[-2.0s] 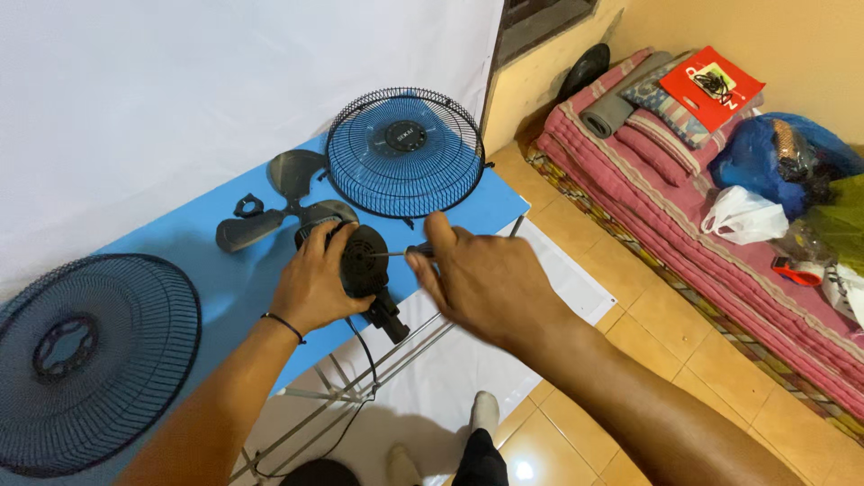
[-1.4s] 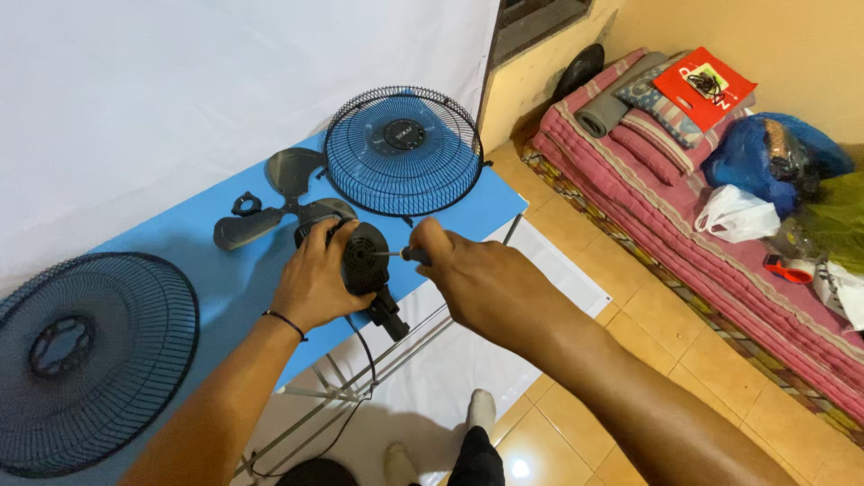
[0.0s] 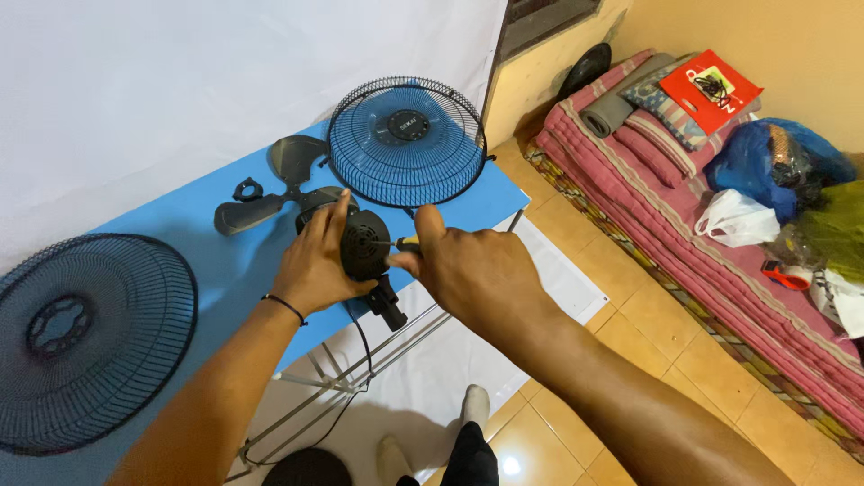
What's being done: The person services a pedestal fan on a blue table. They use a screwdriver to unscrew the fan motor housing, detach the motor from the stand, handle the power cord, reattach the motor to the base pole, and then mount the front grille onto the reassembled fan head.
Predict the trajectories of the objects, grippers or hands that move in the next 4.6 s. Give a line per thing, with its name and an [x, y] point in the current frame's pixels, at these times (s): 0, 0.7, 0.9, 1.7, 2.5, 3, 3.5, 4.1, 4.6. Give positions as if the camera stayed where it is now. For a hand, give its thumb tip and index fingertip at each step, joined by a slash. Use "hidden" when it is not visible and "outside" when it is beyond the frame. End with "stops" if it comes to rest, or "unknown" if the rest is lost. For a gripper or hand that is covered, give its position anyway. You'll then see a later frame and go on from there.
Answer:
yellow and black screwdriver: [409, 243] [421, 236] [427, 229] [426, 218] [422, 226] [437, 230] [434, 236] [438, 242] [401, 244]
left hand: [372, 288]/[344, 190] [373, 286]/[363, 212] [372, 285]/[360, 209] [371, 283]/[360, 207] [374, 282]/[360, 205] [372, 284]/[360, 206] [375, 284]/[362, 208] [373, 286]/[362, 208] [378, 304]/[321, 230]
right hand: [412, 266]/[449, 247] [416, 251]/[434, 228] [427, 242]/[449, 223] [425, 225]/[462, 209] [428, 226]/[465, 215] [433, 241]/[450, 200] [425, 250]/[440, 203] [404, 240]/[445, 239] [388, 271]/[383, 215]

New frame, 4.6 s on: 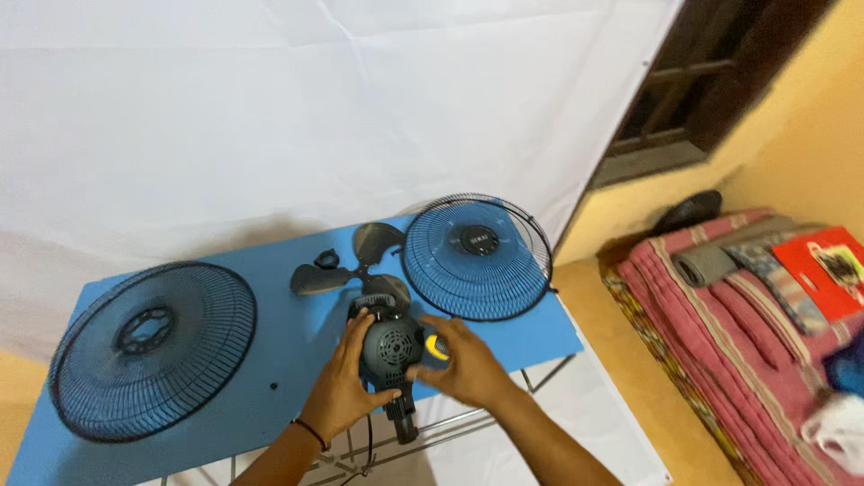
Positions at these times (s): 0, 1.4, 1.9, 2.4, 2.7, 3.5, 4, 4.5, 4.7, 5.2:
yellow and black screwdriver: [436, 348] [424, 365] [429, 362] [468, 319] [464, 370] [423, 336] [407, 339] [416, 357] [418, 356] [405, 329]
black fan motor housing with cord: [389, 348] [386, 352] [390, 347] [398, 344] [407, 346] [344, 345] [347, 351] [350, 352] [353, 351] [346, 352]
left hand: [399, 397]/[371, 311] [422, 401]/[348, 351] [410, 403]/[353, 348] [383, 337]/[338, 312] [438, 377]/[387, 315] [353, 372]/[305, 332] [295, 354]/[290, 334] [303, 389]/[306, 367] [299, 387]/[302, 372] [286, 387]/[285, 379]
right hand: [416, 370]/[428, 315] [409, 396]/[402, 314] [403, 388]/[419, 309] [471, 302]/[464, 322] [439, 320]/[439, 350] [405, 336]/[415, 348] [382, 335]/[395, 348] [390, 323]/[396, 344] [390, 320]/[399, 342] [385, 321]/[394, 334]

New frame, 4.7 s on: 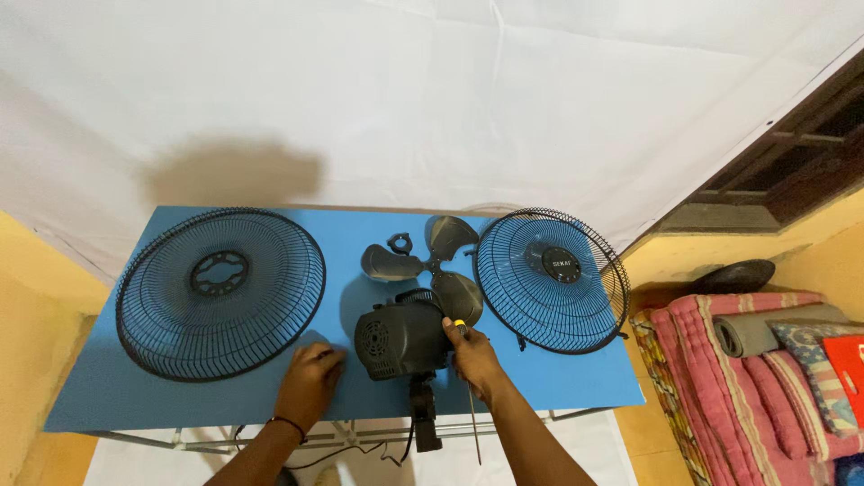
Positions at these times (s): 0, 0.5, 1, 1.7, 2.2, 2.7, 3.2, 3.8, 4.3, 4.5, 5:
yellow and black screwdriver: [466, 362] [454, 337] [411, 311] [400, 317] [437, 331] [492, 382] [493, 385] [481, 377] [456, 376] stops
black fan motor housing with cord: [402, 340] [397, 340] [385, 323] [378, 328] [374, 327] [374, 327] [369, 327] [372, 326] [376, 328] [379, 329] [384, 330]
left hand: [344, 363]/[350, 348] [332, 359]/[331, 351] [327, 356]/[327, 345] [327, 360]/[325, 345] [326, 365]/[324, 341] [333, 372]/[315, 360] [361, 367]/[370, 390] [379, 359]/[390, 383] [361, 355]/[397, 378] [351, 357]/[376, 375] [332, 362]/[323, 336]
right hand: [445, 319]/[445, 341] [441, 318]/[445, 333] [421, 308]/[433, 314] [408, 310]/[425, 314] [436, 324]/[435, 320] [451, 373]/[444, 358] [444, 374]/[436, 355] [460, 387]/[456, 349] [466, 346]/[475, 317] [433, 315]/[447, 299] [402, 392]/[420, 406]

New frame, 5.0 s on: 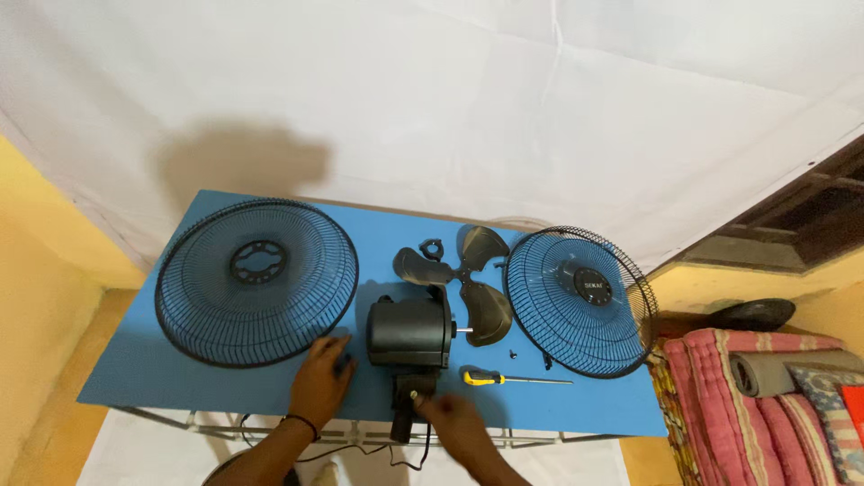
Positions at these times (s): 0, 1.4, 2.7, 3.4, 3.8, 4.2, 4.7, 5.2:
black fan motor housing with cord: [409, 333] [408, 318] [412, 308] stops
left hand: [354, 359]/[347, 332] [400, 379]/[409, 375] [430, 368]/[430, 331] [430, 345]/[436, 322] [429, 343]/[439, 327] [427, 343]/[437, 328] [426, 350]/[436, 334] [427, 352]/[436, 338]
right hand: [420, 397]/[436, 413] [407, 381]/[416, 385] [443, 354]/[441, 343] [442, 345]/[437, 333] [443, 352]/[438, 336] [440, 350]/[438, 338] [440, 361]/[438, 352] [439, 362]/[439, 343]

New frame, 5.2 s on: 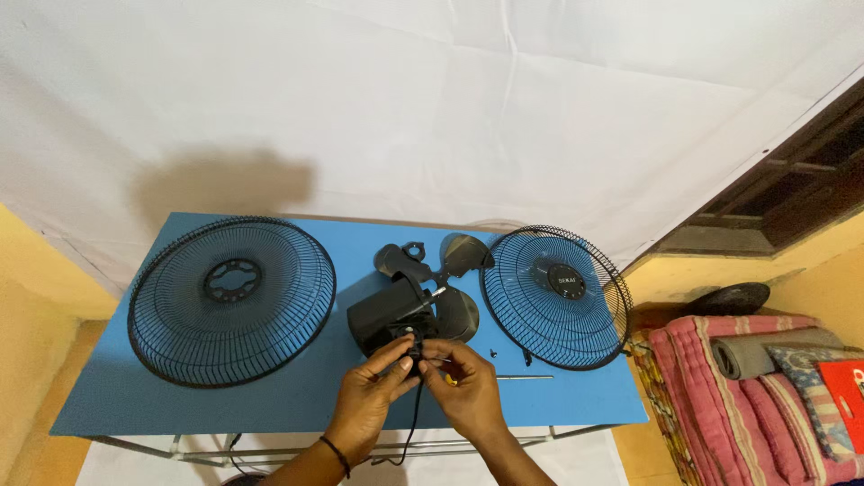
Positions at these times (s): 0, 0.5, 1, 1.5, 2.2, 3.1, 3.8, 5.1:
small black wing screw: [493, 352] [493, 352] [493, 352] [493, 352] [495, 353] [438, 331] [413, 343] hidden
left hand: [407, 359]/[416, 344] [408, 365]/[416, 349] [405, 371]/[409, 354] [400, 385]/[404, 358] [399, 379]/[384, 357] [394, 379]/[394, 355] [405, 364]/[409, 350] [408, 366]/[410, 357]
right hand: [420, 367]/[418, 348] [417, 367]/[416, 358] [420, 373]/[414, 362] [422, 380]/[416, 365] [487, 352]/[487, 336] [446, 336]/[434, 327] [416, 349]/[411, 344] [410, 361]/[410, 359]

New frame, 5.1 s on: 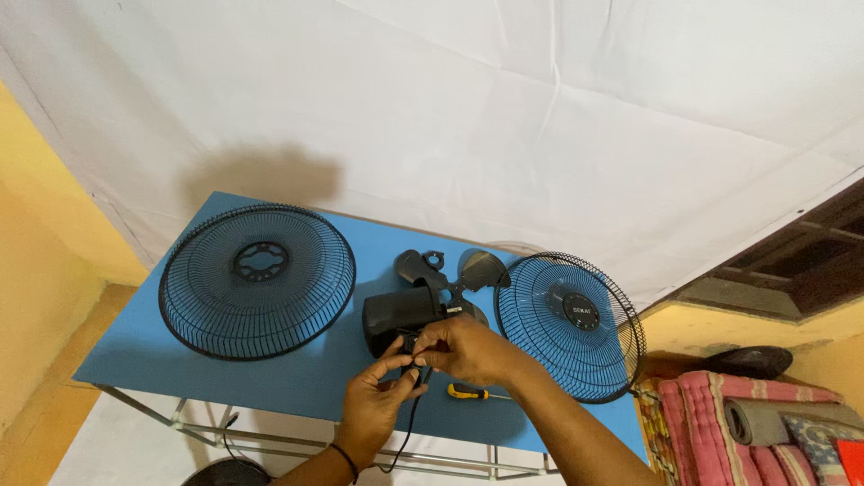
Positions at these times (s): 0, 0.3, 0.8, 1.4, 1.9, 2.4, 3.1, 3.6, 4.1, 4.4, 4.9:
black fan motor housing with cord: [402, 320] [402, 320] [403, 320] [403, 321] [404, 323] [408, 326] [390, 343] [377, 414] outside outside outside
left hand: [413, 370]/[416, 361] [414, 369]/[418, 360] [414, 372]/[417, 363] [394, 370]/[397, 358] [395, 364]/[409, 380] [399, 377]/[411, 379] [375, 387]/[394, 408] [379, 475]/outside outside outside outside/[120, 472]
right hand: [417, 364]/[417, 362] [417, 363]/[422, 360] [422, 341]/[437, 357] [464, 279]/[457, 329] [440, 290]/[438, 341] [453, 294]/[416, 320] [444, 316]/[426, 320] [441, 378]/[414, 386] [436, 461]/[390, 452] [383, 466]/[350, 460] [260, 460]/[267, 468]

